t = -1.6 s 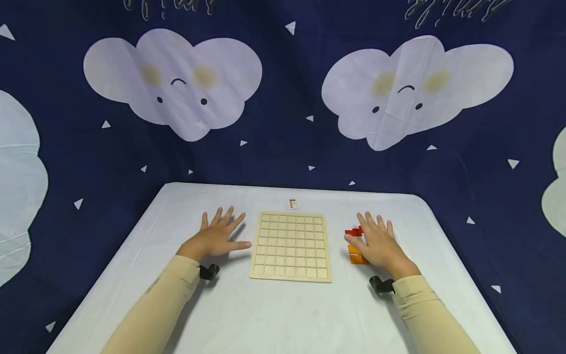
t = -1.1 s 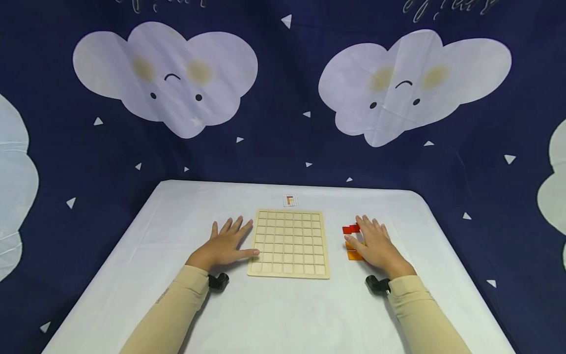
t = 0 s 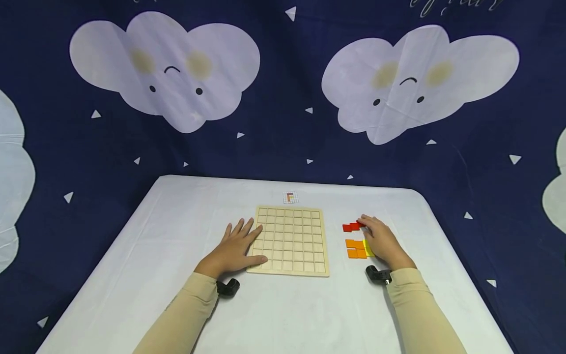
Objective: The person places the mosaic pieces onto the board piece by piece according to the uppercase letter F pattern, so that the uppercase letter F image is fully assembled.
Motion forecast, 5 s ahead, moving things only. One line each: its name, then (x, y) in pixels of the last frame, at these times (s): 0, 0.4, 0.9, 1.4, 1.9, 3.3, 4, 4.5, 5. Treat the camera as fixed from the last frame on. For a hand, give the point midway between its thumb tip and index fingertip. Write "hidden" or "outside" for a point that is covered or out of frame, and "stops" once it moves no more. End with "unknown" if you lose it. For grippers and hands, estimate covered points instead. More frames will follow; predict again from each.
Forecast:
red square tile: (361, 224) (363, 227) (367, 225) (348, 217) (319, 221) (279, 219) stops
right hand: (362, 226) (365, 228) (368, 226) (348, 218) (319, 220) (278, 221) (278, 220) (285, 218) (328, 207)

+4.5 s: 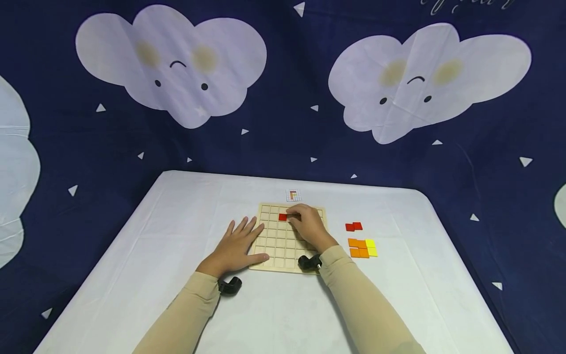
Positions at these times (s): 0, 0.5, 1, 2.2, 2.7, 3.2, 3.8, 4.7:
red square tile: (357, 226) (357, 226) (357, 226) (339, 210) (310, 211) (293, 216) stops
right hand: (288, 216) (332, 206) (357, 225) (337, 210) (308, 210) (290, 217) (289, 217) (327, 210)

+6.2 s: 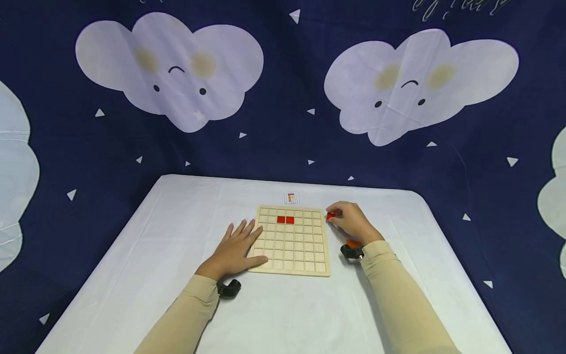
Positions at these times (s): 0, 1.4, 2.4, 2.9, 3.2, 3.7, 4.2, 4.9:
red square tile: (330, 214) (298, 220) stops
orange square tile: (351, 243) (351, 243) (351, 243) (351, 243) (351, 243) (351, 243) (352, 245) (342, 235)
right hand: (329, 216) (296, 220) (323, 219) (351, 225) (364, 231) (353, 242) (350, 247) (341, 236)

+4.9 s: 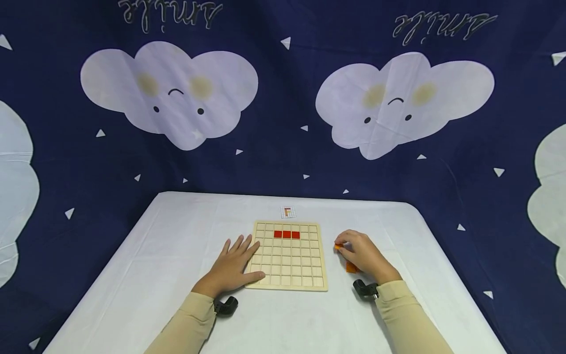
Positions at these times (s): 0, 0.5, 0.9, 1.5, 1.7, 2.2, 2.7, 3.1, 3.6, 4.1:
orange square tile: (339, 247) (316, 239) (296, 242) (277, 242) stops
right hand: (337, 247) (315, 239) (294, 242) (276, 242) (275, 241) (276, 241) (278, 244) (300, 246) (345, 248) (350, 269)

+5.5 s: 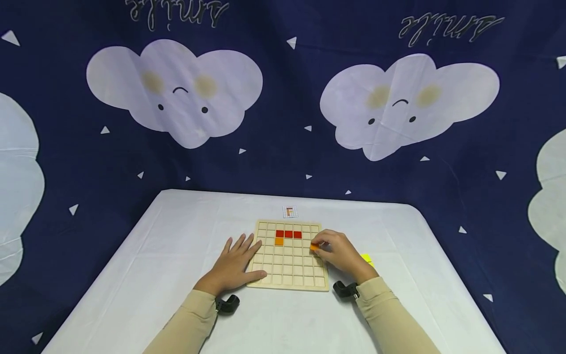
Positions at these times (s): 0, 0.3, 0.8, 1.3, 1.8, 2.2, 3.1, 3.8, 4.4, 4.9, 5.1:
orange square tile: (314, 249) (299, 248) (281, 250) stops
orange square tile: (358, 260) (358, 260) (358, 260) (358, 260) (358, 260) (358, 260) (358, 260) (355, 261) (352, 258) (322, 255) (306, 256)
right hand: (314, 248) (298, 249) (280, 250) (277, 250) (282, 251) (306, 253) (360, 259) (356, 260) (352, 258) (322, 255) (306, 256)

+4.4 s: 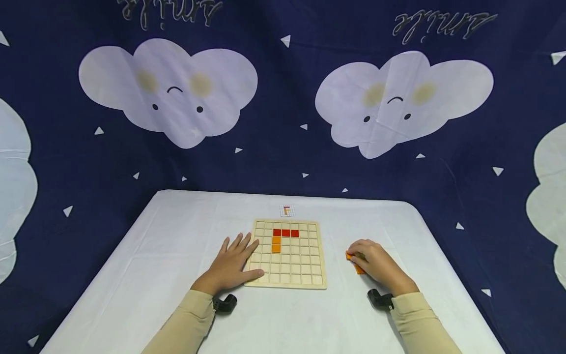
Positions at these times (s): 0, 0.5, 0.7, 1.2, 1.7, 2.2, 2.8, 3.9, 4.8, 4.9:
orange square tile: (349, 257) (319, 254) (303, 255) (277, 257) stops
orange square tile: (360, 270) (360, 270) (360, 270) (360, 270) (360, 270) (360, 270) hidden (348, 263) (294, 252) (288, 254)
right hand: (349, 257) (319, 253) (303, 255) (276, 258) (273, 259) (281, 259) (344, 259) (348, 262) (293, 254) (286, 257)

